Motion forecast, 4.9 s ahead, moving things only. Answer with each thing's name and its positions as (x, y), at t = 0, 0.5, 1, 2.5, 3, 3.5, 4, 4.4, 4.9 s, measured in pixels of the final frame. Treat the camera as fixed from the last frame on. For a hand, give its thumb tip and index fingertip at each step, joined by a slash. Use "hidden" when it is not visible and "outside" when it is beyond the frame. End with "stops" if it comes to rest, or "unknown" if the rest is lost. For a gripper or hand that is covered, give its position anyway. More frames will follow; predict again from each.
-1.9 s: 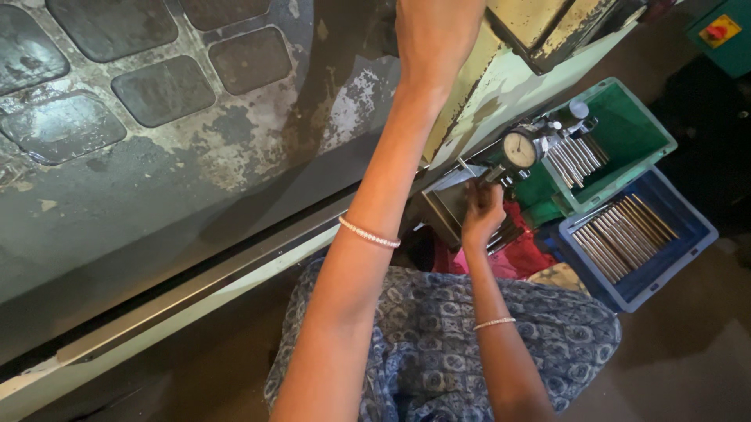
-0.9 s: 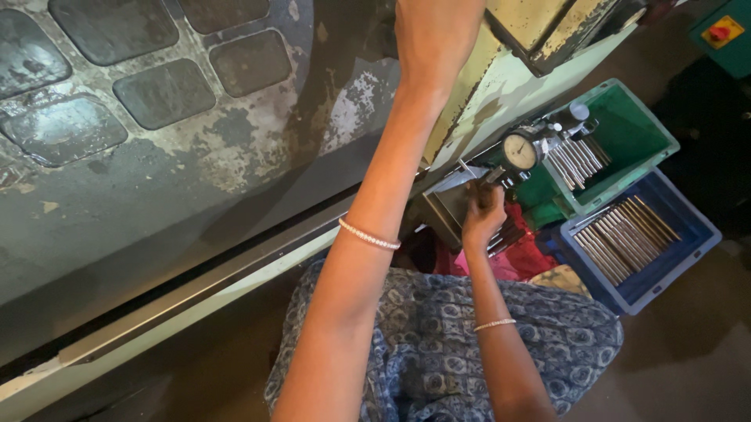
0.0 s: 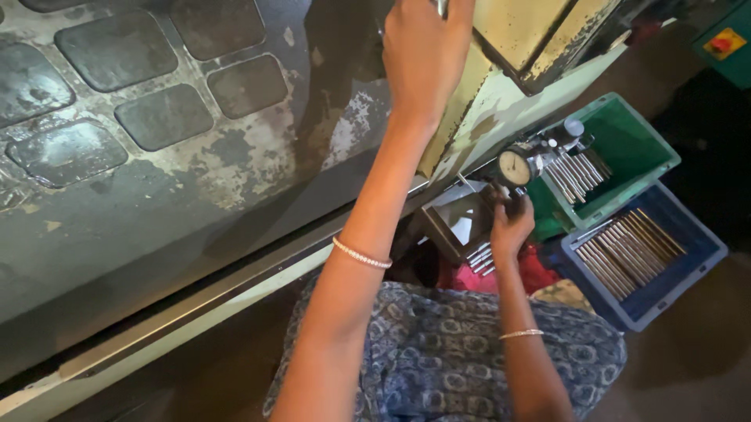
shiny machined steel rod: (505, 197) (495, 227) (518, 224) (478, 213) (470, 209) (443, 236) (514, 203) (471, 187) (465, 190)
flat metal snap gauge: hidden hidden (429, 234) (473, 220) (460, 212) (440, 163) (450, 144) (449, 148) (456, 150)
left hand: outside (457, 174)/(429, 144) (408, 219)/(422, 223) (477, 193)/(468, 220) (465, 188)/(457, 211) (424, 148)/(436, 165) (435, 142)/(445, 151) (439, 138)/(447, 148) (448, 139)/(455, 146)
right hand: (499, 198)/(508, 194) (487, 224)/(493, 223) (493, 218)/(487, 218) (497, 222)/(469, 216) (458, 227)/(453, 221) (430, 241)/(440, 219) (479, 202)/(480, 196) (481, 206)/(478, 188) (476, 206)/(488, 188)

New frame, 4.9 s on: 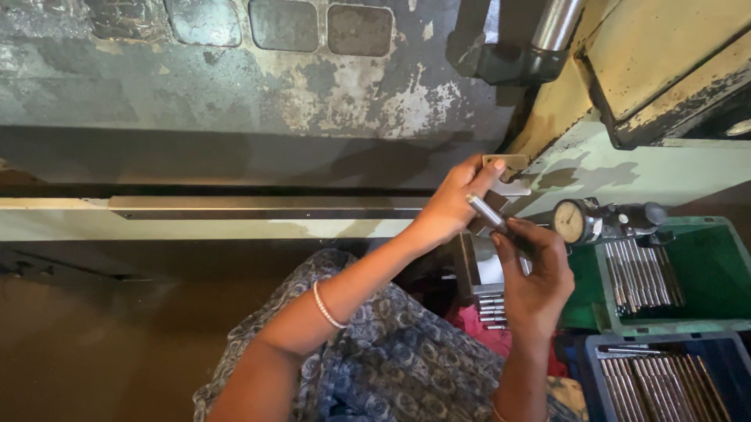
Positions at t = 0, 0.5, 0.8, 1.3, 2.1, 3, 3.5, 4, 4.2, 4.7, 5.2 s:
shiny machined steel rod: (493, 218) (490, 217) (469, 226) (453, 242) (531, 233) (499, 229) (536, 246) (569, 261) (652, 284) hidden hidden
flat metal snap gauge: (503, 177) (510, 179) (503, 195) (478, 190) (468, 203) hidden hidden hidden hidden hidden hidden
left hand: (499, 161)/(505, 173) (510, 163)/(508, 175) (505, 180)/(505, 184) (469, 174)/(469, 182) (442, 187)/(456, 196) (502, 95)/(480, 64) outside/(541, 22) outside/(541, 3) outside/(539, 1) outside/(532, 14) outside
right hand: (497, 239)/(516, 226) (493, 239)/(500, 228) (478, 245)/(469, 246) (440, 253)/(448, 241) (493, 218)/(490, 219) (498, 237)/(511, 233) (543, 241)/(556, 247) (561, 263)/(565, 270) (642, 276)/(645, 282) (639, 256)/(644, 245) (534, 297)/(541, 300)

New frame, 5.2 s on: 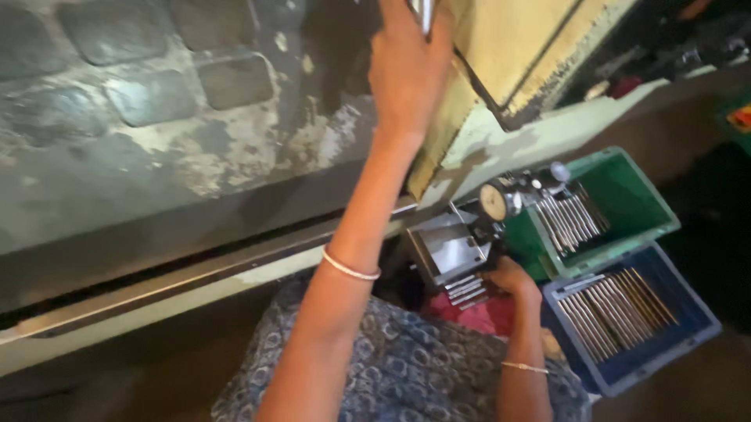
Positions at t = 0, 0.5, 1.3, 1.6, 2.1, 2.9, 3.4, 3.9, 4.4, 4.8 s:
dull brownish steel rod: hidden hidden (473, 292) (493, 272) (469, 257) (446, 261) (481, 226) (460, 60) (488, 60) (487, 63)
left hand: (442, 8)/(408, 0) (443, 9)/outside (438, 9)/outside (437, 9)/outside (431, 6)/outside (430, 5)/outside outside (430, 23)/outside (345, 28)/outside (344, 29)/outside
right hand: (480, 275)/(487, 276) (476, 271)/(483, 274) (489, 269)/(493, 264) (510, 269)/(506, 258) (475, 257)/(478, 246) (437, 264)/(435, 256) (448, 170)/(455, 155) (456, 2)/outside outside/(465, 19) (473, 2)/(462, 18)

